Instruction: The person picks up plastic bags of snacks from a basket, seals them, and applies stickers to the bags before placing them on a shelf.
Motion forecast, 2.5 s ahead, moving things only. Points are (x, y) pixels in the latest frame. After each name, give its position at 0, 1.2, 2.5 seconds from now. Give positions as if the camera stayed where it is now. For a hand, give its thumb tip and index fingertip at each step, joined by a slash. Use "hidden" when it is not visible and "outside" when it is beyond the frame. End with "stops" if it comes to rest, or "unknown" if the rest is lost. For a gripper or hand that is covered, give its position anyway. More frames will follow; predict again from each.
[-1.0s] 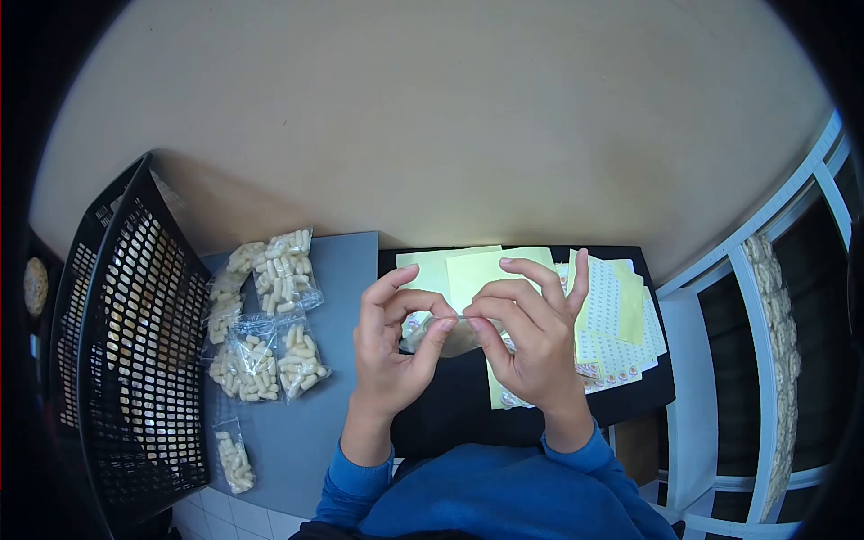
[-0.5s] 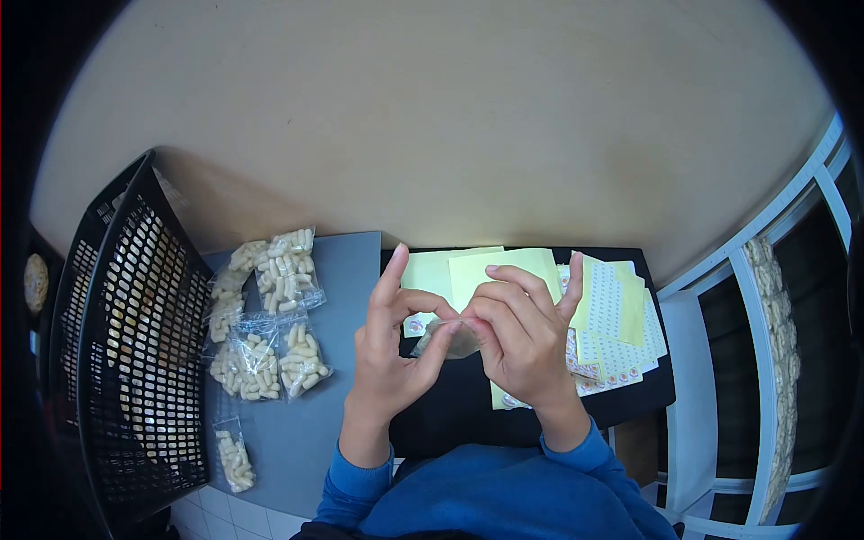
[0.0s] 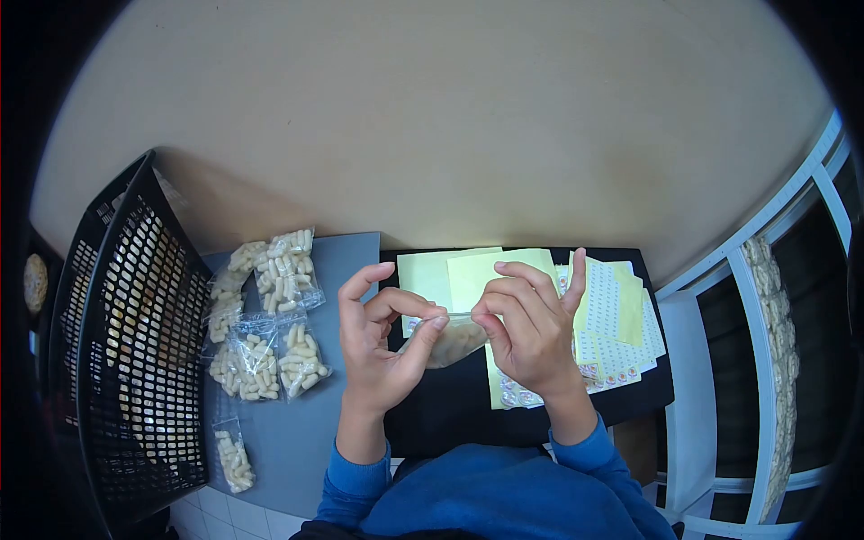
clear plastic bag of pale snacks: (450, 342) (440, 346) (455, 395)
left hand: (438, 315)/(389, 264) (398, 314)/(340, 260) (433, 346)/(425, 322)
right hand: (479, 308)/(489, 314) (486, 327)/(493, 324) (499, 342)/(488, 316)

